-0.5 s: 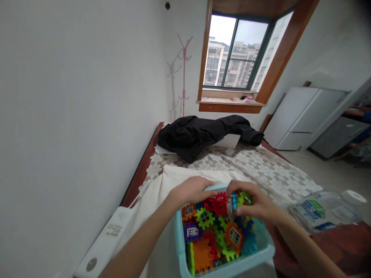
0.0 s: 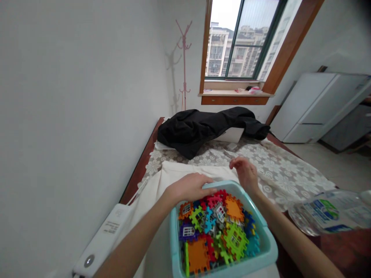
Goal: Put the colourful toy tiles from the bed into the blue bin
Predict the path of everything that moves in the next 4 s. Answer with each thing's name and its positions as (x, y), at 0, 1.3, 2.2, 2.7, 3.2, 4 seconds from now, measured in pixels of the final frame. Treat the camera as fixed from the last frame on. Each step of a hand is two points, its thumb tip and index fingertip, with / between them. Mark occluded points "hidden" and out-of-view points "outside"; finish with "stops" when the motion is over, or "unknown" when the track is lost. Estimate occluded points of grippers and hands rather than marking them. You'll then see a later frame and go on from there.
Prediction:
light blue plastic bin: (220, 230) (218, 230) (220, 232) (214, 207) stops
left hand: (218, 192)/(213, 195) (206, 172)/(210, 172) (199, 165)/(206, 171) (193, 163)/(190, 168) (191, 162)/(187, 168) (189, 162)/(185, 168)
right hand: (244, 163)/(234, 168) (233, 181)/(218, 179) (237, 178)/(242, 199) (234, 174)/(233, 186) (234, 175)/(229, 182) (234, 175)/(228, 182)

